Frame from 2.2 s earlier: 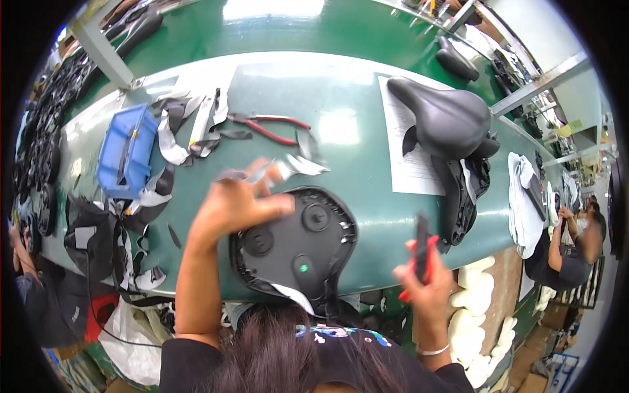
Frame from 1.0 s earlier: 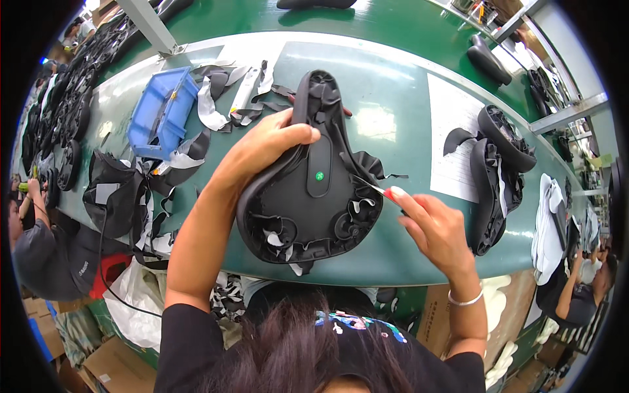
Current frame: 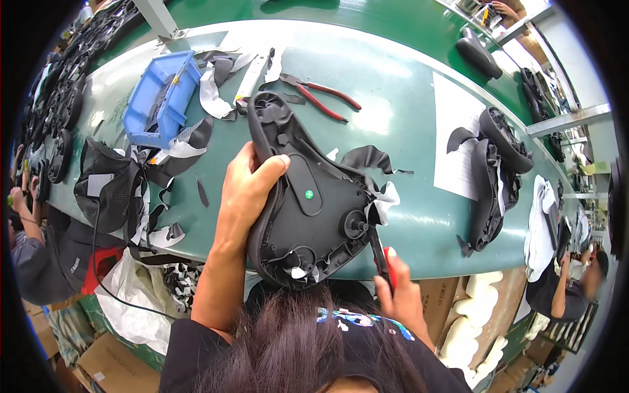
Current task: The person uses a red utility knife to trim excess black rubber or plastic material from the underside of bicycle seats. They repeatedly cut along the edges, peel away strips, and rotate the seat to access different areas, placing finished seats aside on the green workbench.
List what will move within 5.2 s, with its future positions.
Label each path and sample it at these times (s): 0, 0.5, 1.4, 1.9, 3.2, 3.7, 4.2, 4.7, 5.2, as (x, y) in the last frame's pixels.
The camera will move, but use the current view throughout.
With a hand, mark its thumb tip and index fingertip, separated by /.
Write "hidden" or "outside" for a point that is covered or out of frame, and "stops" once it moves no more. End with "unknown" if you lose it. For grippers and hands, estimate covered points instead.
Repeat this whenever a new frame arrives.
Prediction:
red utility knife: (383, 260) (421, 149) (376, 200) (381, 213) (399, 252) (460, 205) (423, 33) (418, 102) (426, 202)
black bicycle seat: (310, 204) (311, 208) (311, 208) (311, 208) (311, 208) (330, 0) outside stops
black bicycle seat: (479, 54) (479, 54) (479, 54) (479, 54) (479, 54) (479, 54) (399, 2) (411, 30) (339, 175)
black and white trim strip: (383, 199) (387, 158) (274, 100) (281, 86) (175, 100) (354, 270) stops
left hand: (287, 158)/(289, 149) (285, 188)/(270, 153) (295, 102)/(299, 123) (280, 99)/(278, 118) (195, 56)/(207, 69) (334, 131)/(324, 122) (361, 142)/(350, 152) (340, 107)/(350, 108) (339, 125)/(337, 111)
right hand: (379, 276)/(397, 245) (392, 171)/(415, 132) (381, 228)/(386, 192) (391, 229)/(389, 196) (399, 272)/(414, 236) (460, 208)/(478, 187) (417, 25)/(422, 24) (408, 116)/(410, 101) (418, 216)/(430, 188)

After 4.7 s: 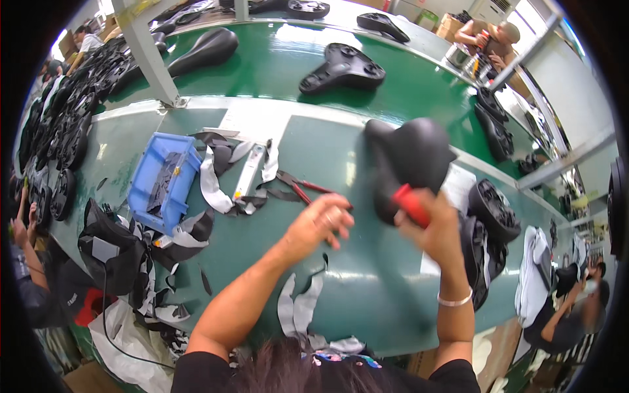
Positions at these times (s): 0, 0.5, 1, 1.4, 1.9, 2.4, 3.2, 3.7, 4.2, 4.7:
red utility knife: (411, 204) (412, 297) (375, 326) (364, 276) (375, 304) (367, 314) (378, 265) (386, 309) (382, 327) (396, 333)
black bicycle seat: (409, 162) (332, 292) (324, 306) (310, 326) (302, 335) (307, 321) (323, 298) (320, 315) stops
black and white trim strip: hidden hidden (362, 294) (350, 289) (335, 282) (289, 246) (268, 249) (279, 269) (303, 213) (320, 206)
left hand: (337, 210)/(347, 207) (336, 240)/(335, 215) (311, 254)/(309, 238) (277, 279)/(264, 249) (341, 293)/(335, 281) (300, 247)/(312, 259) (276, 247)/(307, 255) (286, 267)/(282, 263) (305, 197)/(323, 219) (317, 266)/(298, 244)
right hand: (400, 218)/(404, 204) (405, 308)/(416, 286) (369, 339)/(383, 314) (366, 289)/(388, 256) (363, 325)/(381, 286) (372, 332)/(373, 308) (393, 275)/(378, 255) (398, 324)/(391, 298) (385, 346)/(390, 317) (381, 346)/(390, 329)

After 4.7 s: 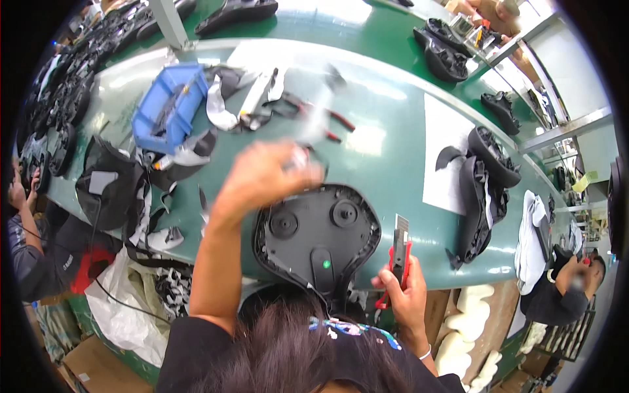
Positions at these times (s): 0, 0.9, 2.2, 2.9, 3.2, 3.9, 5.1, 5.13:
red utility knife: (398, 257) (442, 72) (416, 38) (414, 194) (392, 188) (366, 182) (377, 192) (378, 196)
black bicycle seat: (441, 55) (422, 43) (435, 105) stops
black bicycle seat: (449, 35) (449, 35) (400, 11) (343, 173) (331, 178) (302, 223) (316, 209) (316, 209)
left hand: (313, 175)/(295, 159) (389, 151)/(384, 159) (387, 174)/(381, 173) (337, 136)/(337, 133) (336, 134)/(336, 132) (267, 191)/(261, 177) (337, 149)/(330, 140) (333, 141)/(322, 139)
right hand: (383, 271)/(391, 254) (433, 67)/(436, 68) (407, 27)/(412, 27) (401, 211)/(410, 187) (402, 209)/(394, 181) (359, 196)/(368, 163) (386, 218)/(385, 187) (386, 225)/(386, 194)

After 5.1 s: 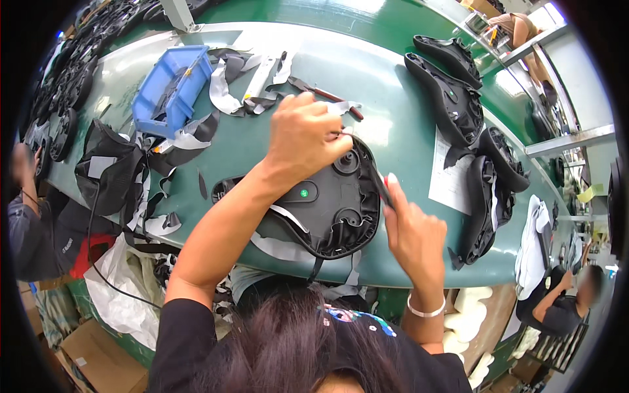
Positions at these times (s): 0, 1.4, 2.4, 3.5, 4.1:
red utility knife: (383, 192) (380, 236) (369, 184) (395, 89) (400, 199)
black bicycle seat: (319, 201) (319, 201) (302, 196) (256, 5) (256, 5)
black bicycle seat: (450, 58) (450, 58) (450, 58) (360, 33) (305, 175)
black and white trim strip: (344, 136) (266, 122) (230, 163) stops
left hand: (341, 133)/(330, 130) (222, 45)/(234, 75) (277, 157)/(258, 168) (349, 109)/(328, 93) (319, 119)/(316, 133)
right hand: (390, 222)/(392, 190) (386, 260)/(386, 223) (358, 199)/(369, 180) (383, 81)/(389, 77) (398, 218)/(402, 185)

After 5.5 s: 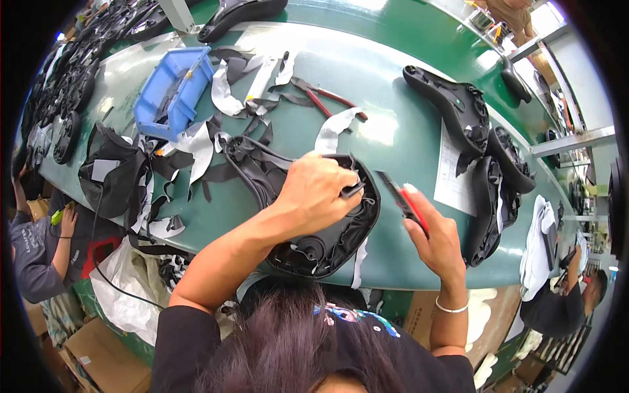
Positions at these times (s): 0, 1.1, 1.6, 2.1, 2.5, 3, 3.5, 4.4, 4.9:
red utility knife: (405, 204) (391, 177) (390, 226) (396, 195) (384, 254) (402, 166) (384, 194) (479, 168) (282, 185)
black bicycle seat: (314, 221) (331, 202) (321, 227) (314, 194) (327, 207) (327, 222) (330, 216) (289, 76) outside
black and white trim strip: (349, 189) (276, 154) (93, 168) hidden hidden hidden hidden hidden hidden
left hand: (358, 190)/(343, 187) (266, 128)/(307, 142) (142, 85)/(150, 118) (304, 206)/(285, 172) (322, 237)/(284, 192) (362, 184)/(350, 179) (324, 142)/(326, 153) (256, 86)/(274, 106) (296, 159)/(299, 168)
right hand: (396, 223)/(402, 186) (411, 191)/(393, 167) (403, 246)/(396, 212) (396, 215)/(394, 181) (384, 269)/(398, 240) (392, 180)/(403, 153) (396, 222)/(393, 188) (462, 165)/(462, 151) (328, 121)/(336, 111)

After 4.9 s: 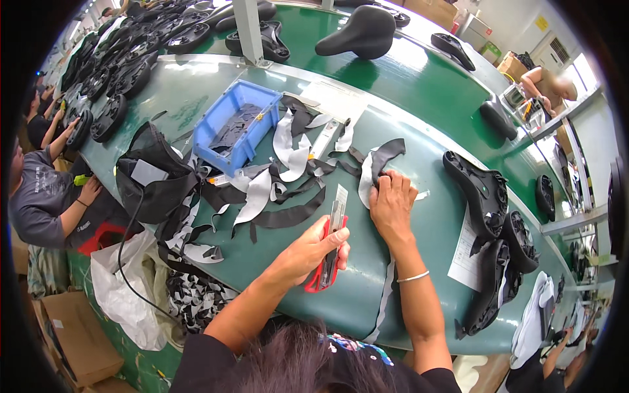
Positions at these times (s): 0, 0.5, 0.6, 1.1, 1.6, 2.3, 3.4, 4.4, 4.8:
red utility knife: (329, 244) (316, 258) (322, 264) (328, 277) (328, 280) (309, 272) (286, 224) (458, 92) (379, 282)
red-handled pliers: (378, 177) (402, 268) (402, 277) (375, 281) (367, 284) (348, 277) (369, 145) stops
black bicycle seat: (498, 119) (498, 119) (498, 119) (498, 119) (498, 119) (498, 119) (498, 119) (436, 66) (445, 180)
black and white trim strip: (377, 162) (398, 235) (395, 241) (387, 282) (382, 288) (365, 278) (363, 138) stops
left hand: (347, 225)/(345, 232) (335, 250)/(334, 253) (340, 257)/(339, 259) (344, 283)/(335, 284) (342, 287)/(335, 289) (325, 272)/(324, 274) (293, 197)/(304, 210) (397, 202)/(392, 204) (371, 154)/(380, 162)
right hand: (371, 189)/(380, 181) (403, 269)/(404, 259) (413, 278)/(402, 267) (369, 299)/(381, 284) (363, 304)/(376, 288) (345, 299)/(353, 306) (358, 169)/(382, 154) (455, 78)/(459, 80) (402, 274)/(391, 257)

